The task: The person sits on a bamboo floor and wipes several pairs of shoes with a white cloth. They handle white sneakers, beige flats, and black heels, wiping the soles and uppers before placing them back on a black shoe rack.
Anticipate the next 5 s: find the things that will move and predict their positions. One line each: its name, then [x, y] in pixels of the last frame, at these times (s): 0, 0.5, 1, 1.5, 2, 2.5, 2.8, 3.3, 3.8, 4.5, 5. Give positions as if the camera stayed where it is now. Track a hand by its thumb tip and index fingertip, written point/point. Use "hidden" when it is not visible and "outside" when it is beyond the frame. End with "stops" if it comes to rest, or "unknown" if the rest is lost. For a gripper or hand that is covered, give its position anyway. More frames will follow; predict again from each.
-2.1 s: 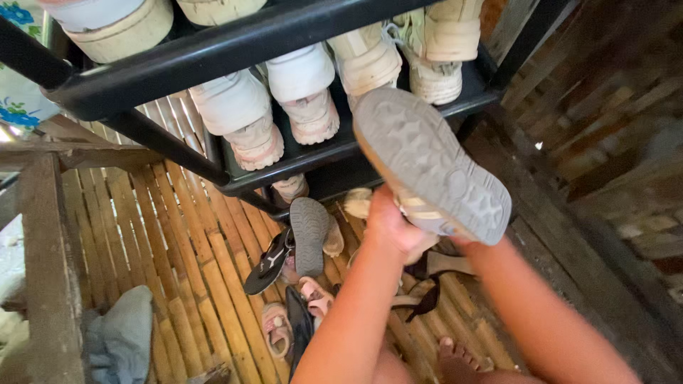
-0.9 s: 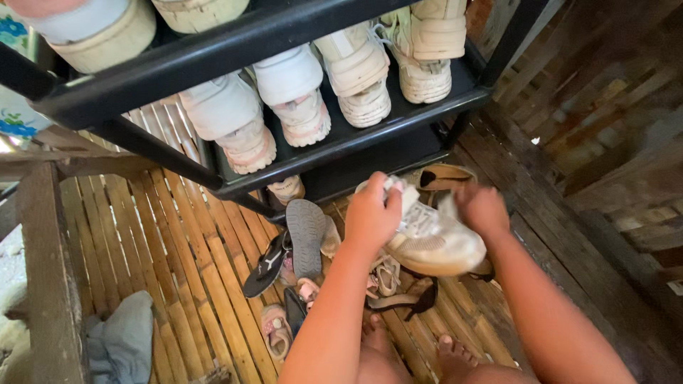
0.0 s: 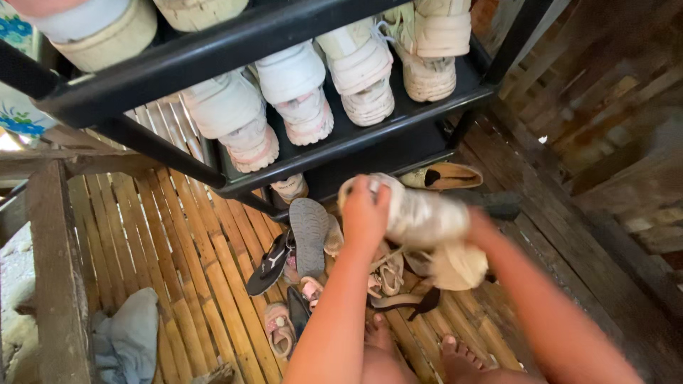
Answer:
beige sneaker with grey sole: [411, 213] [408, 195] [371, 185] [408, 180] [401, 209] [384, 186] [364, 185] [379, 189] [409, 198] [393, 243] [348, 189]
white cloth with yellow stains: [457, 265] [491, 156] [433, 253] [448, 248] [455, 229] [416, 224] [470, 216] [459, 218] [457, 219] [464, 235] [463, 241]
left hand: [386, 183]/[374, 182] [382, 192]/[379, 196] [374, 193]/[366, 191] [402, 195]/[407, 201] [395, 204]/[385, 193] [384, 203]/[377, 183] [363, 202]/[353, 178] [371, 212]/[368, 183] [382, 219]/[398, 201] [377, 234]/[392, 226] [354, 201]/[334, 182]
right hand: [446, 212]/[446, 205] [500, 137]/[500, 142] [408, 223]/[425, 225] [429, 210]/[436, 204] [443, 185]/[442, 185] [415, 223]/[413, 218] [490, 180]/[491, 177] [458, 204]/[467, 203] [465, 196]/[470, 212] [456, 226]/[466, 229] [456, 236]/[466, 239]

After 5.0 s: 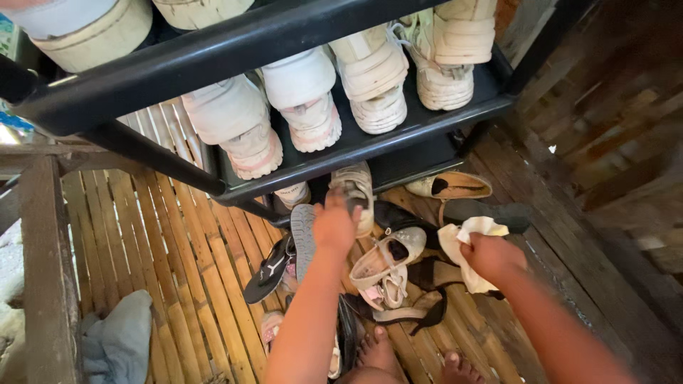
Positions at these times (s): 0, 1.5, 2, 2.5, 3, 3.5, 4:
beige sneaker with grey sole: [353, 194] [332, 178] [327, 178] [323, 174] stops
white cloth with yellow stains: [470, 251] [475, 253] [473, 254] [550, 213] [544, 286] [513, 306] [493, 290]
glittery beige flat with strap: [387, 257] [387, 257] [387, 257] [389, 251] [350, 272] [344, 270] [351, 268]
dark sock: [397, 250] [397, 250] [397, 250] [397, 250] [353, 259] stops
left hand: [357, 205]/[338, 184] [326, 166]/[321, 162] [330, 191]/[316, 175] [362, 287]/[363, 278] [340, 306]/[336, 289] [379, 267]/[386, 253] [444, 251]/[450, 235]
right hand: [463, 246]/[472, 248] [466, 255]/[476, 258] [468, 260]/[478, 261] [568, 205]/[579, 215] [545, 257]/[553, 254] [490, 290]/[504, 272] [482, 262]/[482, 251]

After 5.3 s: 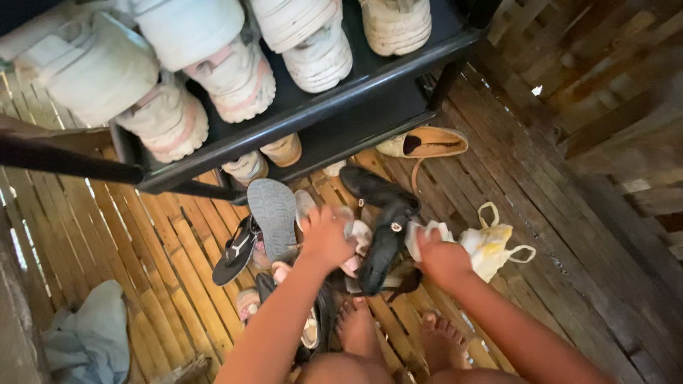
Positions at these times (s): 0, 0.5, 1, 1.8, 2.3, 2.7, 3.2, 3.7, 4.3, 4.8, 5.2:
white cloth with yellow stains: [480, 245] [472, 228] [428, 217] [424, 216] [437, 214] [406, 213] [419, 220] [436, 206] [491, 178] [514, 174] [493, 181]
black shoe with buckle: [385, 243] [375, 249] [354, 248] stops
black flip-flop with grey sole: [273, 218] [273, 218] [273, 218] [266, 216] [280, 226] [252, 256] stops
black closed-toe pump: [266, 292] [266, 292] [266, 292] [266, 292] [266, 292] [278, 308] [273, 279] [293, 249] [287, 264] [246, 292] [260, 279]
left hand: [352, 244]/[350, 222] [373, 296]/[363, 275] [334, 270]/[338, 259] [294, 221]/[264, 206] [281, 217]/[275, 198] [282, 281]/[261, 282] [284, 301]/[279, 296] [322, 282]/[317, 265] [298, 288]/[302, 275] [248, 302]/[257, 289] [279, 296]/[285, 287]
right hand: [423, 260]/[421, 231] [479, 221]/[488, 214] [419, 198]/[424, 177] [428, 207]/[435, 199] [442, 202]/[453, 187] [426, 213]/[434, 192] [434, 210]/[442, 192] [454, 193]/[469, 166] [511, 166]/[527, 152] [537, 160]/[558, 151] [522, 163]/[542, 151]

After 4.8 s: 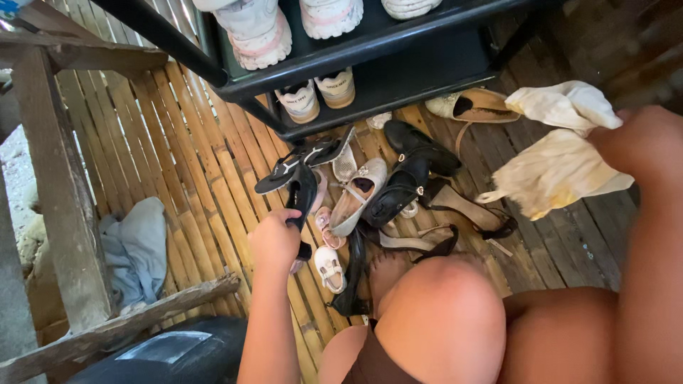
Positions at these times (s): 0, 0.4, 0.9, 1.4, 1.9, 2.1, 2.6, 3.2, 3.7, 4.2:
white cloth with yellow stains: [560, 149] [539, 151] [520, 151] [475, 127] [499, 86] [516, 56] [521, 64] [539, 53] [638, 106] [589, 98]
glittery beige flat with strap: [359, 196] [359, 196] [358, 190] [412, 127] [438, 95] [454, 86] [454, 112] [476, 73] [542, 132] [503, 134]
dark sock: [363, 185] [363, 185] [363, 185] [424, 107] [468, 82] [462, 83] [462, 88] [484, 78] [334, 191] [345, 179]
black closed-toe pump: [300, 203] [310, 198] [313, 222] stops
left hand: [288, 225]/[297, 216] [313, 229]/[319, 222] [345, 221]/[347, 214] [380, 185]/[383, 175] [419, 163]/[415, 144] [438, 115]/[425, 116] [443, 84]/[430, 85] [485, 69]/[468, 83] [345, 167]/[338, 159] [356, 157]/[354, 153]
right hand: [588, 136]/[611, 131] [573, 135]/[596, 127] [540, 137]/[560, 122] [485, 101]/[491, 120] [484, 91]/[490, 92] [482, 90]/[501, 94] [484, 92]/[508, 101] [491, 88]/[514, 97] [594, 113]/[628, 117] [555, 106]/[583, 106]

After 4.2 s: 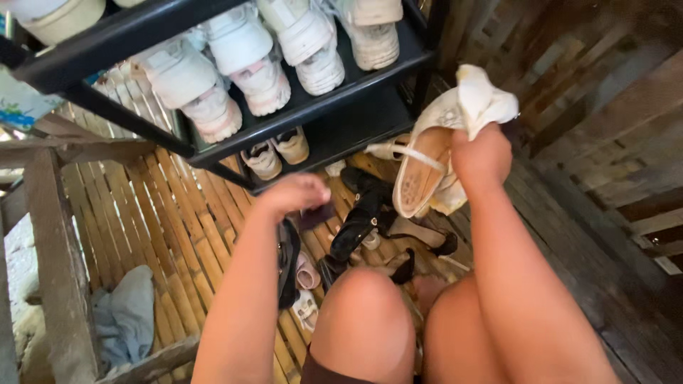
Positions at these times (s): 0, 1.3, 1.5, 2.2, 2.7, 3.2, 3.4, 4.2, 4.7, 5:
white cloth with yellow stains: [480, 117] [421, 130] [473, 125] [427, 164] [444, 181] [424, 183] [437, 177] [421, 169] [411, 191] [412, 192]
glittery beige flat with strap: [427, 155] [392, 141] [305, 102] [389, 143] [411, 130] [435, 113] [431, 106] [397, 111] [388, 112] [380, 117]
dark sock: [314, 215] hidden hidden hidden [370, 105] [415, 117] [413, 111] hidden hidden hidden
left hand: [319, 195]/[319, 192] [399, 163]/[374, 151] [332, 141]/[294, 137] [370, 128]/[392, 139] [351, 92]/[356, 63] [389, 142]/[401, 118] [397, 133]/[407, 118] [408, 104]/[411, 108] [373, 108]/[390, 107] [375, 129]/[375, 122]
right hand: [457, 127]/[480, 124] [416, 131]/[407, 123] [471, 106]/[476, 97] [428, 104]/[401, 113] [440, 106]/[438, 107] [452, 99]/[446, 107] [442, 100]/[438, 110] [422, 105]/[418, 103] [400, 123]/[391, 134] [396, 130]/[387, 137]

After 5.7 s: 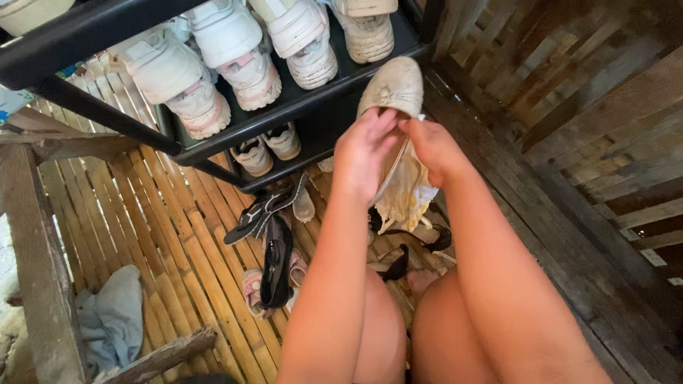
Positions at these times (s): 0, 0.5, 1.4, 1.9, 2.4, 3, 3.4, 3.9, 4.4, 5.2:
white cloth with yellow stains: [406, 192] [422, 189] [413, 181] [413, 179] [418, 174] [422, 176] [421, 179] stops
glittery beige flat with strap: [390, 112] [423, 100] [400, 116] [405, 113] [403, 114] [403, 117] stops
left hand: [369, 119]/[379, 108] [425, 157]/[437, 141] [346, 123]/[342, 96] [356, 127]/[365, 116] [357, 125]/[360, 106] [360, 125]/[365, 107] [356, 118]/[356, 106] [382, 130]/[366, 102] [373, 125]/[360, 97] [379, 131]/[343, 94]
right hand: [408, 119]/[396, 121] [447, 103]/[433, 108] [421, 111]/[413, 116] [428, 102]/[413, 108] [426, 104]/[410, 109] [428, 105]/[412, 111] [425, 107]/[413, 114] [427, 109]/[414, 112] [427, 107]/[415, 113] [418, 108]/[409, 115]

